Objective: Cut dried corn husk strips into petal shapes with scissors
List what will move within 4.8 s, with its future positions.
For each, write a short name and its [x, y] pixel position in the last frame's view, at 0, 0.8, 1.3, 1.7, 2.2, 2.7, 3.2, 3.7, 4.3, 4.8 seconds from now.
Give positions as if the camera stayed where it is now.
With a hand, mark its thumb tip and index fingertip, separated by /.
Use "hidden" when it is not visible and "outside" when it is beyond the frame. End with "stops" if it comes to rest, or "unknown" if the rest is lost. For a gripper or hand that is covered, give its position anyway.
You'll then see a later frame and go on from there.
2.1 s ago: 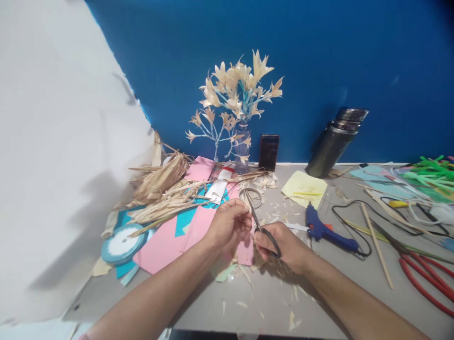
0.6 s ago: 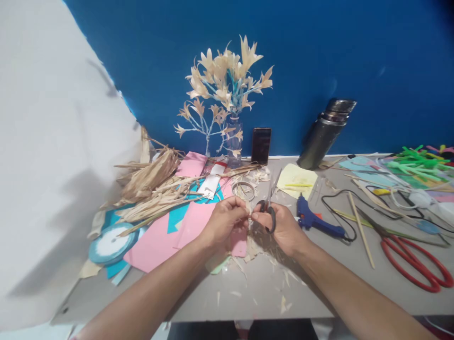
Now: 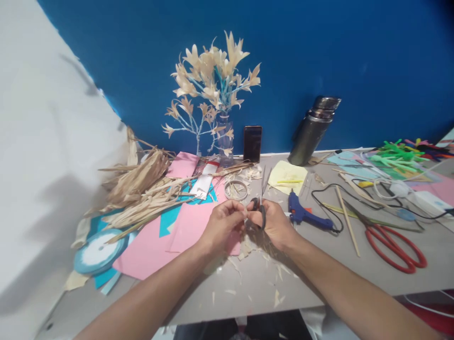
black-handled scissors: [261, 202] [254, 206] [255, 203] [262, 197] [269, 190] [258, 201] [262, 201] [266, 198] [265, 197] [263, 201]
small corn husk piece: [245, 217] [254, 167] hidden hidden hidden hidden hidden hidden hidden hidden
left hand: [250, 213]/[243, 215] [250, 169]/[254, 169] [250, 165]/[252, 165] [242, 179]/[240, 183] [237, 230]/[237, 232] [239, 225]/[236, 227] [245, 224]/[239, 225] [238, 210]/[238, 216] [241, 218]/[234, 219] [240, 224]/[234, 224]
right hand: [243, 217]/[249, 211] [241, 227]/[247, 221] [241, 222]/[247, 219] unknown

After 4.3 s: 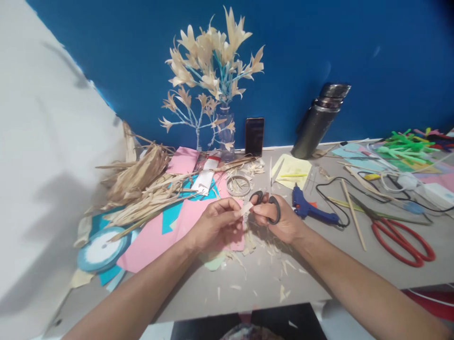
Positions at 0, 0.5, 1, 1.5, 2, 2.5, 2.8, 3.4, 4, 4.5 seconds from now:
black-handled scissors: [270, 193] [268, 196] [272, 191] [269, 194] [264, 198] [241, 218] [241, 219] [242, 218] [242, 218] [260, 200]
pale corn husk strip: [246, 209] [248, 215] [247, 206] [245, 215] [243, 213] [232, 197] [232, 196] [231, 195] [231, 196] [239, 213]
left hand: [246, 215]/[237, 215] [244, 221]/[238, 220] [242, 219]/[238, 214] [239, 215]/[235, 218] [241, 209]/[237, 212] [234, 201]/[230, 207] [235, 201]/[230, 207] [233, 203]/[229, 209] [234, 203]/[230, 209] [239, 212]/[233, 214]
right hand: [253, 209]/[253, 205] [251, 214]/[253, 213] [254, 208]/[257, 205] [249, 216]/[252, 212] [252, 209]/[252, 219] [241, 226]/[240, 250] [239, 228]/[240, 251] [240, 229]/[246, 251] [239, 230]/[246, 250] [243, 213]/[248, 217]

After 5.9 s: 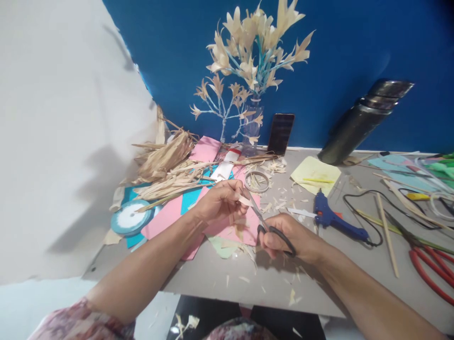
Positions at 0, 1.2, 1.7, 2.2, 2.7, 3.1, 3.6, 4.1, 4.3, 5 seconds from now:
black-handled scissors: [263, 223] [261, 220] [290, 195] [291, 197] [284, 201] [261, 213] [259, 218] [264, 211] [263, 215] [263, 220]
pale corn husk strip: [243, 200] [246, 199] [261, 199] [264, 211] [260, 208] [251, 196] [247, 196] [252, 195] [250, 195] [239, 184]
left hand: [239, 201]/[239, 196] [243, 199]/[239, 198] [257, 201]/[252, 202] [260, 208]/[256, 210] [262, 207]/[255, 208] [254, 201]/[247, 203] [250, 201]/[244, 202] [250, 200]/[246, 197] [250, 199]/[244, 194] [248, 197]/[241, 183]
right hand: [263, 237]/[271, 254] [256, 236]/[271, 254] [266, 209]/[271, 205] [267, 213]/[272, 209] [259, 215]/[266, 214] [262, 221]/[260, 246] [255, 229]/[260, 248] [266, 219]/[265, 245] [265, 225]/[266, 249] [261, 234]/[274, 255]

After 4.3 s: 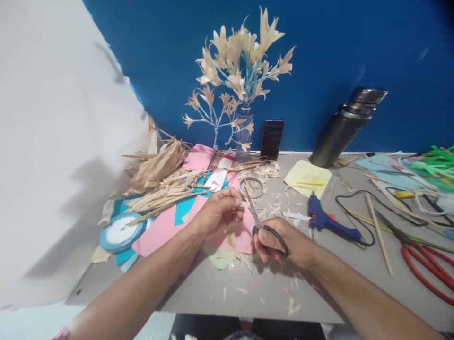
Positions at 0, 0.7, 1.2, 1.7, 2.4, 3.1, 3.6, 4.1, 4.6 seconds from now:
black-handled scissors: [258, 222] [258, 228] [257, 226] [258, 219] [255, 219] [255, 218] [255, 219] [277, 203] [278, 204]
pale corn husk strip: [243, 202] [233, 192] [232, 191] [247, 200] [249, 210] [249, 211] [249, 211] [257, 223] [260, 225]
left hand: [243, 206]/[238, 202] [241, 205]/[234, 191] [241, 203]/[235, 191] [250, 204]/[244, 199] [252, 207]/[244, 208] [250, 208]/[244, 209] [251, 208]/[245, 210] [263, 224]/[253, 225] [263, 230]/[258, 230]
right hand: [259, 233]/[262, 257] [256, 242]/[270, 263] [253, 241]/[271, 260] [259, 229]/[261, 254] [253, 229]/[255, 254] [255, 227]/[257, 252] [251, 229]/[257, 253] [259, 218]/[264, 216] [262, 221]/[264, 217]

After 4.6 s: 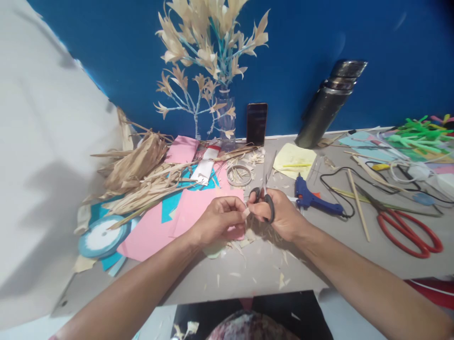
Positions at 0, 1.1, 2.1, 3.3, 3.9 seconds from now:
black-handled scissors: [263, 190] [269, 184] [268, 188] [264, 191] [274, 178]
left hand: [249, 217]/[244, 218] [248, 218]/[240, 212] [248, 220]/[238, 216] [241, 203]/[240, 213] [253, 166]/[248, 170]
right hand: [248, 208]/[250, 204] [253, 201]/[255, 198] [251, 204]/[253, 201] [249, 210]/[252, 206] [257, 194]/[260, 192]

